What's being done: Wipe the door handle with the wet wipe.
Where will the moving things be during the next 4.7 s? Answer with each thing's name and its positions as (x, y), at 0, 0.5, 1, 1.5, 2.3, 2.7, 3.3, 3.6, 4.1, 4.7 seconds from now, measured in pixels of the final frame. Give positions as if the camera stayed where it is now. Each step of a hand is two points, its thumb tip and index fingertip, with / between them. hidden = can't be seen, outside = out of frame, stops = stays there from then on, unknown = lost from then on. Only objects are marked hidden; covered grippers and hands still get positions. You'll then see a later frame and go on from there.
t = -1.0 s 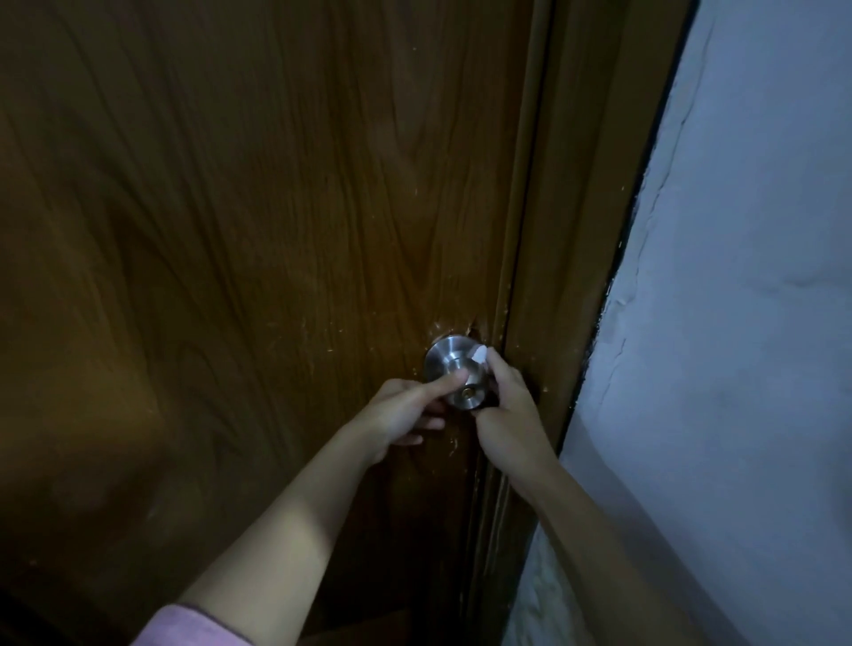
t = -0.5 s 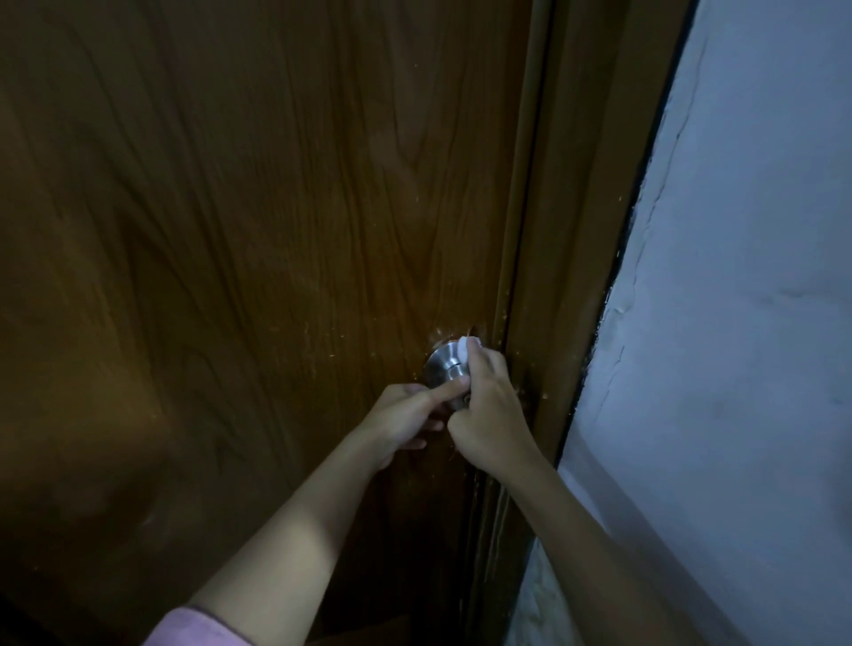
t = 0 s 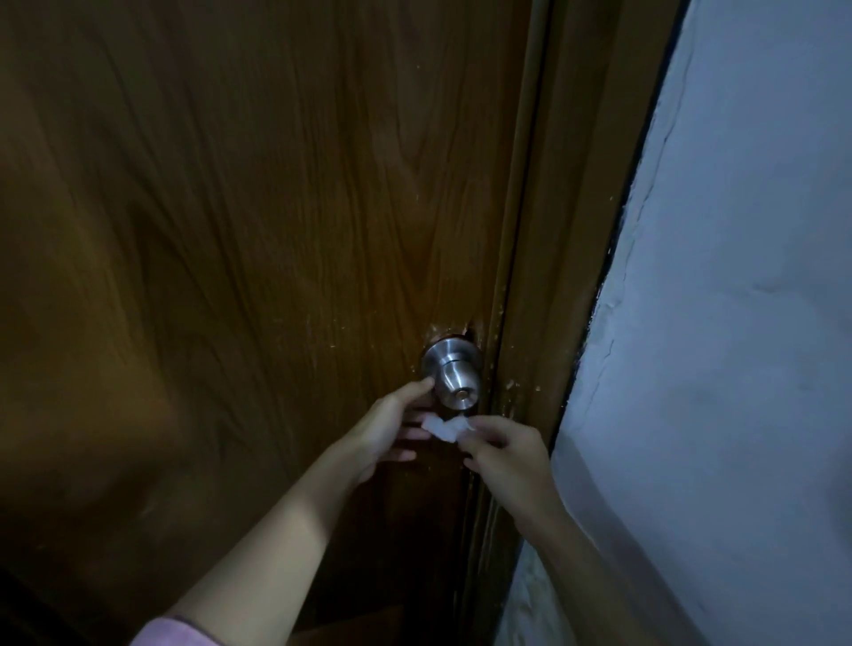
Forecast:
white wet wipe: (446, 428) (452, 399) (458, 361) (453, 361) (450, 344) (457, 356) (459, 346) (459, 377) (441, 364) (444, 434)
left hand: (431, 381)/(443, 399) (434, 405)/(434, 390) (429, 364)/(435, 356) (416, 359)/(425, 363) (406, 355)/(416, 349) (425, 366)/(436, 359) (392, 348)/(406, 337) (409, 385)/(426, 368) (373, 376)/(389, 354) (398, 421)/(411, 400)
right hand: (458, 437)/(453, 417) (490, 399)/(487, 390) (482, 399)/(467, 374) (469, 429)/(457, 438) (450, 364)/(465, 334) (444, 363)/(465, 353) (521, 358)/(510, 345) (493, 424)/(482, 400) (503, 380)/(493, 365) (483, 464)/(470, 448)

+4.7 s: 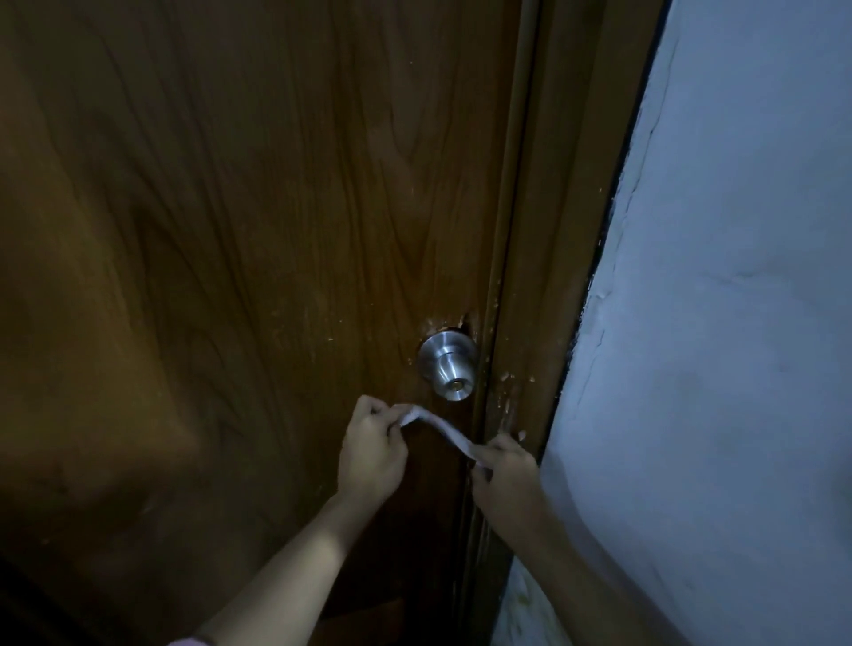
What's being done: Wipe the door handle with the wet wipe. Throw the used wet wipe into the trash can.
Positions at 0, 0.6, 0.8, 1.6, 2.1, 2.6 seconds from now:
white wet wipe: (441, 426) (442, 390) (464, 440) outside hidden hidden
left hand: (395, 414)/(408, 392) (388, 372)/(397, 359) (450, 423)/(457, 412) (401, 644)/(433, 581) outside unknown
right hand: (479, 455)/(467, 440) (481, 409)/(481, 394) (455, 438)/(472, 424) outside unknown

